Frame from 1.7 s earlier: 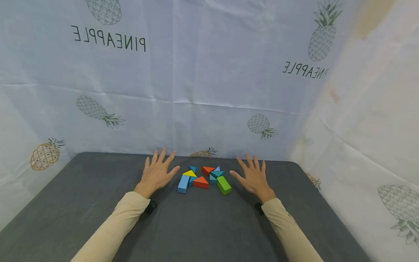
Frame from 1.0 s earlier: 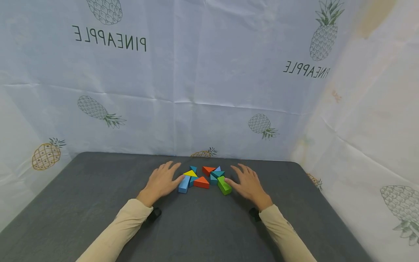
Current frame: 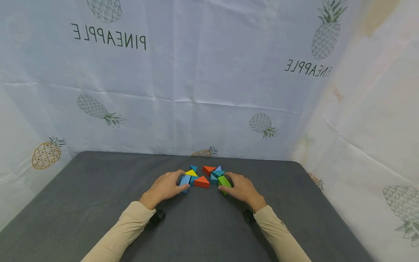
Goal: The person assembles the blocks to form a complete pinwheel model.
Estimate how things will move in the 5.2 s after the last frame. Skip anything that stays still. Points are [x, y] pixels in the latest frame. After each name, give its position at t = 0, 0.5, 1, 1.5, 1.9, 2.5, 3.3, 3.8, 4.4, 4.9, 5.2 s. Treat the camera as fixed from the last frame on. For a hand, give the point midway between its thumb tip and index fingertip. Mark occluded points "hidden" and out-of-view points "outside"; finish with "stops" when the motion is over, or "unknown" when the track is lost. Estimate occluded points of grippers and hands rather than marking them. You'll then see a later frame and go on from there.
light blue rectangular block: [185, 183] [185, 182] [185, 183] [183, 186] [185, 188] [193, 194] [196, 201] [197, 202] [201, 202] stops
green rectangular block: [225, 184] [224, 184] [227, 186] [227, 192] [225, 198] [224, 207] [222, 214] [216, 220] [209, 223] [207, 223] [206, 225]
left hand: [186, 183] [186, 186] [185, 185] [182, 188] [184, 190] [193, 198] [195, 205] [195, 206] [198, 205] [201, 205] [202, 206]
right hand: [221, 183] [222, 187] [224, 189] [224, 195] [223, 201] [221, 211] [221, 218] [215, 224] [211, 226] [208, 227] [207, 228]

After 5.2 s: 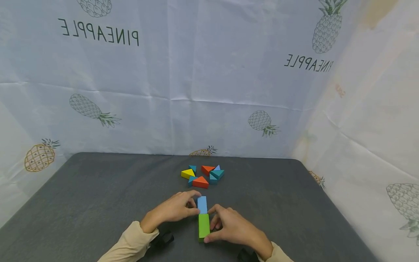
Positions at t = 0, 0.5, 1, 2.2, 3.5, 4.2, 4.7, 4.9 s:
light blue rectangular block: [202, 205] [203, 209] [202, 213] [202, 215] [202, 219] stops
green rectangular block: [204, 227] [203, 232] [202, 236] [202, 240] stops
left hand: [201, 207] [201, 211] [199, 215] [202, 231] [203, 237] stops
right hand: [205, 230] [205, 236] [205, 240] [206, 236] [207, 238] [213, 213] [212, 197] [211, 192]

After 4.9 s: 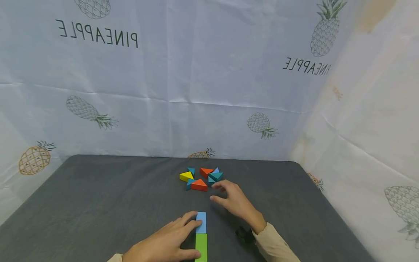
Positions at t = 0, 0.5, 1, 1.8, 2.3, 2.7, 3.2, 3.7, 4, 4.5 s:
small teal triangular block: [211, 182] [211, 182] [211, 182] [211, 182] [212, 183] [213, 185] [215, 189] [215, 192] [213, 193] [210, 195]
right hand: [210, 195] [209, 186] [209, 183] [207, 184] [208, 185] [210, 187] [211, 191] [211, 194] [210, 196] [207, 198]

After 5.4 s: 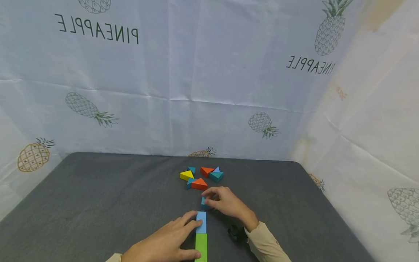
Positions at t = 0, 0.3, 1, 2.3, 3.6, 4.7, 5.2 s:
red triangular block: [200, 184] [200, 184] [200, 184] [200, 184] [199, 185] [205, 189] [205, 191]
right hand: [202, 202] [200, 205] [198, 208] [203, 193] [199, 185] [205, 189] [200, 192]

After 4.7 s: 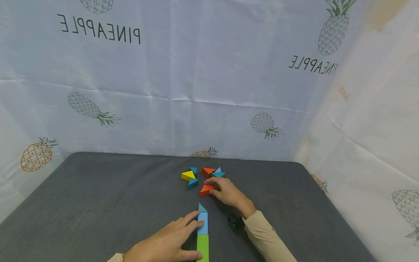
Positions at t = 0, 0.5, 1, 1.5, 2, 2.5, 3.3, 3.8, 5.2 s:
red triangular block: [206, 190] [207, 191] [208, 192] [208, 195] [208, 195] [211, 196] [211, 202] [209, 206] [208, 206]
right hand: [206, 190] [201, 193] [203, 194] [207, 196] [206, 197] [207, 198] [207, 205] [205, 209] [203, 209]

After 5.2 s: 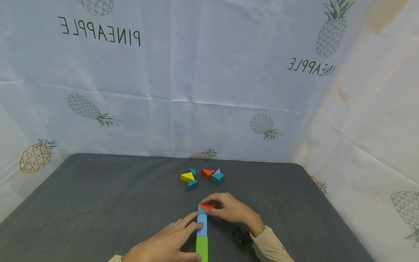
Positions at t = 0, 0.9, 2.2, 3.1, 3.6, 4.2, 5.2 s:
small blue triangular block: [192, 185] [192, 185] [192, 185] [195, 187] [195, 190] [199, 192] [203, 199]
right hand: [202, 210] [199, 198] [191, 189] [191, 190] [194, 192] [198, 193] [198, 195]

